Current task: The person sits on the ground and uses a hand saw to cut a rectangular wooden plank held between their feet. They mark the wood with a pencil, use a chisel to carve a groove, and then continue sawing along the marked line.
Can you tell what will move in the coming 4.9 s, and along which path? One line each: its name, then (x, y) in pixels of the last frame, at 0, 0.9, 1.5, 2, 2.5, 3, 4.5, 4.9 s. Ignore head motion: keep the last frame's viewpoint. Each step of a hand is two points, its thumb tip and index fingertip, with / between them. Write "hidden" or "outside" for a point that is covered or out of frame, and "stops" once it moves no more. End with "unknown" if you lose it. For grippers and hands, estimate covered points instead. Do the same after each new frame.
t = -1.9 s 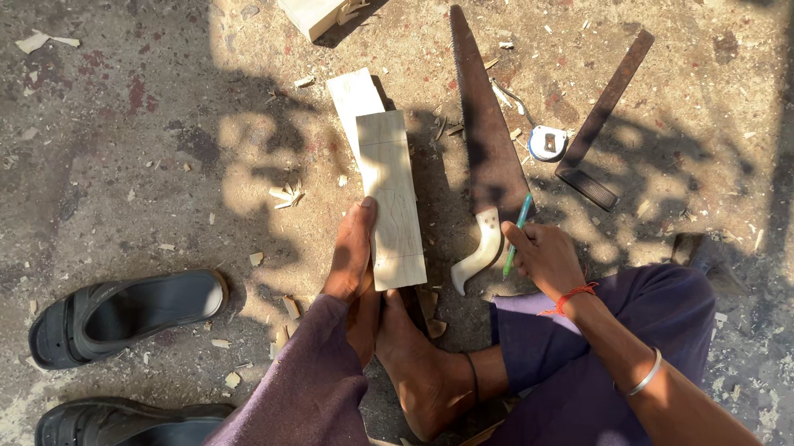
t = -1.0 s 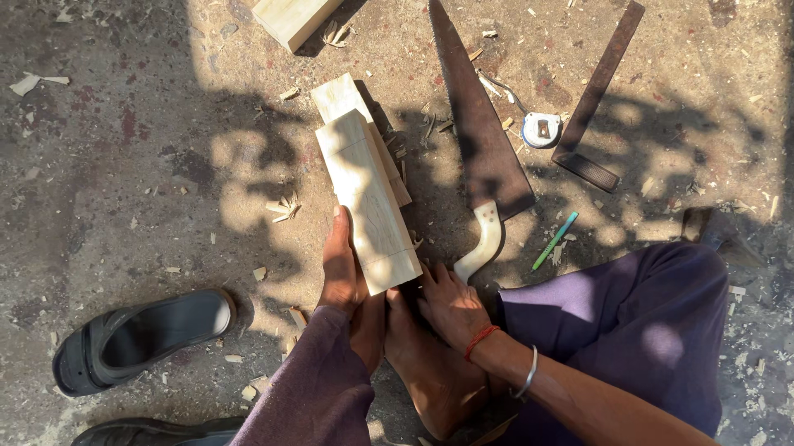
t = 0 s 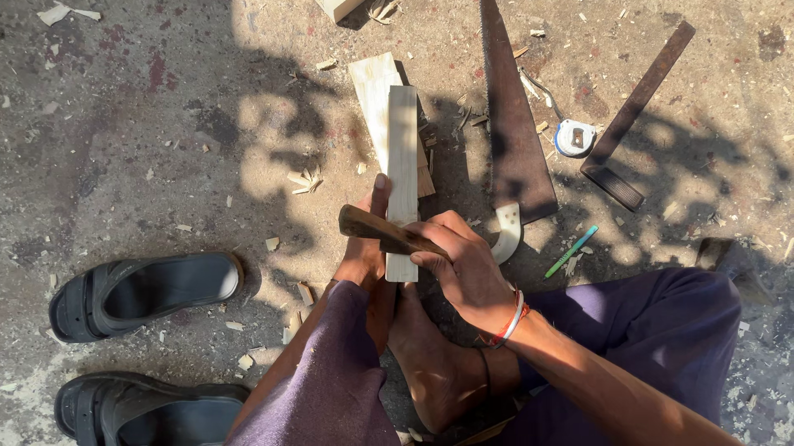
pencil-marked wooden plank: (402, 180) (387, 177) (371, 168) (378, 176) (374, 175) (372, 181) (384, 206) (388, 213)
notched wooden marking gauge: (391, 234) (388, 275) (368, 210) (382, 276) (371, 232) (363, 204) (342, 110) (354, 141)
left hand: (374, 184)/(408, 194) (360, 173)/(404, 200) (350, 174)/(389, 192) (355, 178)/(398, 195) (350, 176)/(392, 193) (350, 187)/(393, 204) (396, 193)/(389, 175) (403, 200)/(396, 181)
right hand: (415, 251)/(410, 227) (437, 279)/(408, 262) (394, 225)/(390, 205) (418, 281)/(403, 265) (403, 241)/(395, 223) (392, 222)/(385, 205) (371, 124)/(365, 112) (377, 146)/(372, 130)

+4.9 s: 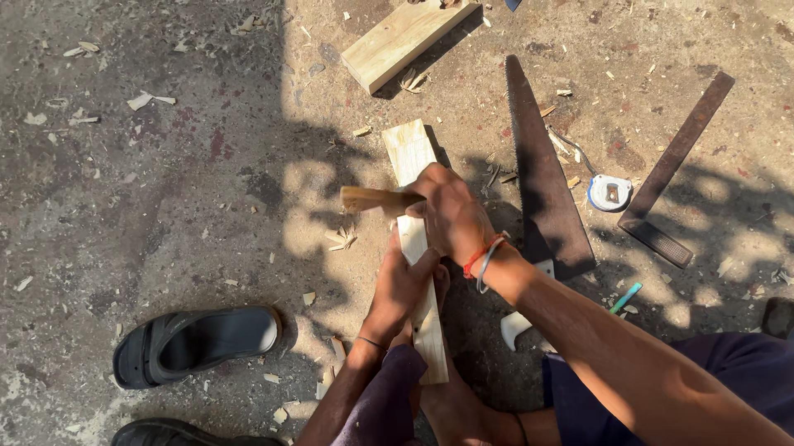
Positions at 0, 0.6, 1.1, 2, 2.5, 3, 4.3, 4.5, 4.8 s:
pencil-marked wooden plank: (419, 266) (416, 262) (426, 257) (422, 200) (417, 206) (417, 204) (410, 210) (403, 202) (416, 209)
notched wooden marking gauge: (387, 199) (370, 163) (455, 154) (452, 202) (415, 284) (406, 239) (408, 291) (391, 245) (404, 274)
left hand: (434, 253)/(427, 234) (429, 244)/(420, 217) (429, 205)/(421, 185) (410, 233)/(411, 217) (396, 222)/(445, 226) (413, 227)/(434, 232) (385, 228)/(427, 226) (382, 221)/(428, 224) (407, 231)/(423, 227)
right hand: (409, 203)/(405, 188) (397, 173)/(393, 161) (457, 155)/(445, 157) (467, 226)/(463, 219) (450, 289)/(437, 269) (434, 250)/(428, 232) (434, 282)/(422, 271) (430, 263)/(418, 246) (433, 275)/(425, 259)

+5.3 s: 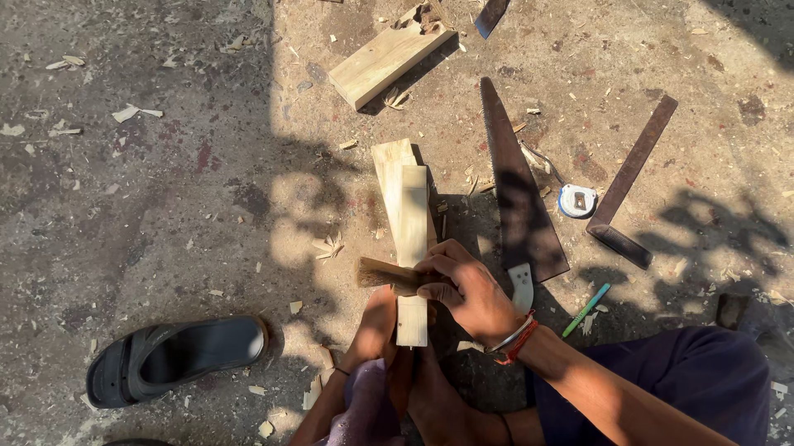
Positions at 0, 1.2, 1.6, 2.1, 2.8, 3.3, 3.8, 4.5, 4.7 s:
pencil-marked wooden plank: (413, 254) (408, 267) (404, 260) (411, 260) (417, 248) (416, 241) (408, 233) (413, 239) (412, 241)
notched wooden marking gauge: (399, 276) (394, 193) (391, 197) (405, 147) (397, 197) (398, 175) (389, 168) (404, 159) (391, 194)
left hand: (414, 295)/(421, 302) (425, 268)/(394, 218) (424, 266)/(401, 221) (428, 265)/(406, 218) (431, 249)/(405, 230) stops
right hand: (419, 291)/(419, 269) (415, 209)/(415, 196) (417, 206)/(413, 191) (421, 170)/(425, 156) (418, 208)/(418, 191) (416, 195)/(417, 186) (411, 192)/(410, 181) (426, 188)/(430, 176) (412, 206)/(408, 190)

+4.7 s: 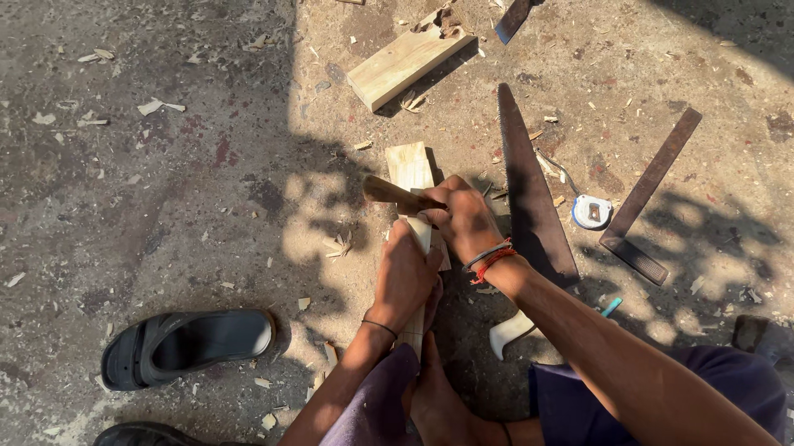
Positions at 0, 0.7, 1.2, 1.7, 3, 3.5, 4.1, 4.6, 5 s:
pencil-marked wooden plank: (422, 244) (414, 244) (386, 277) (375, 280) (410, 228) (410, 228) (371, 200) (396, 203) (392, 204)
white-handled hand saw: (532, 217) (532, 217) (532, 217) (537, 217) (735, 240) outside (705, 368) (763, 367) (722, 346)
notched wooden marking gauge: (402, 197) (582, 162) (615, 146) stops
left hand: (437, 250)/(413, 234) (430, 250)/(408, 234) (378, 235)/(386, 231) (348, 243)/(365, 245) (116, 78)/outside (364, 152)/(354, 60) (450, 213)/(425, 161) (475, 226)/(454, 161) (475, 219)/(451, 169)
right hand: (423, 209)/(420, 194) (583, 162)/(582, 160) (536, 303)/(538, 306) (514, 303)/(540, 320) (622, 274)/(613, 258) (780, 400)/(766, 355) (609, 412)/(598, 371) (634, 395)/(608, 354) (623, 380)/(594, 343)

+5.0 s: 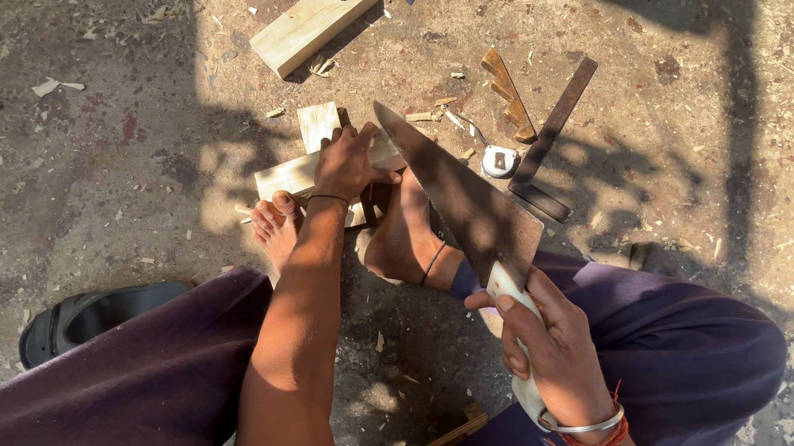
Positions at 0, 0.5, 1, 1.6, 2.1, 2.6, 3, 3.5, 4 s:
white-handled hand saw: (475, 214) (464, 215) (462, 215) (445, 195) (430, 184) (423, 179) (453, 199) (455, 198) (488, 226)
right hand: (504, 298)/(486, 272) (494, 291)/(480, 267) (490, 288)/(475, 271) (478, 263)/(464, 275) (465, 252)/(453, 257) (454, 246)/(449, 268) (480, 259)/(471, 284) (485, 264)/(478, 284) (518, 288)/(500, 307)

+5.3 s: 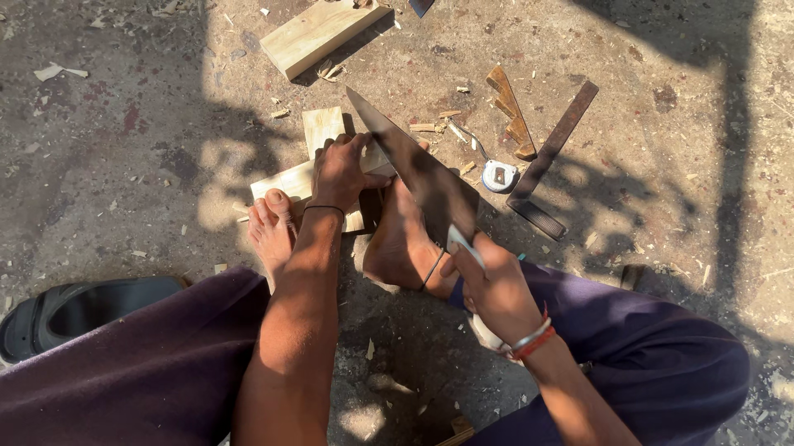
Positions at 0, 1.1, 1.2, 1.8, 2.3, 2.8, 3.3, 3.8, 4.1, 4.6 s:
white-handled hand saw: (432, 188) (441, 203) (418, 172) (419, 173) (432, 186) (506, 285) (447, 201) (484, 240) (479, 241) (444, 198)
left hand: (387, 183)/(372, 140) (387, 181)/(372, 137) (386, 182)/(370, 140) (386, 180)/(368, 139) (388, 181)/(363, 143) (388, 190)/(365, 144) (368, 168)/(365, 145) stops
right hand: (453, 251)/(448, 269) (463, 262)/(460, 280) (440, 238)/(443, 253) (436, 234)/(441, 250) (448, 247)/(451, 267) (542, 368)/(536, 338) (476, 273)/(466, 281) (513, 313)/(502, 308) (513, 324)/(506, 311) (477, 282)/(476, 299)

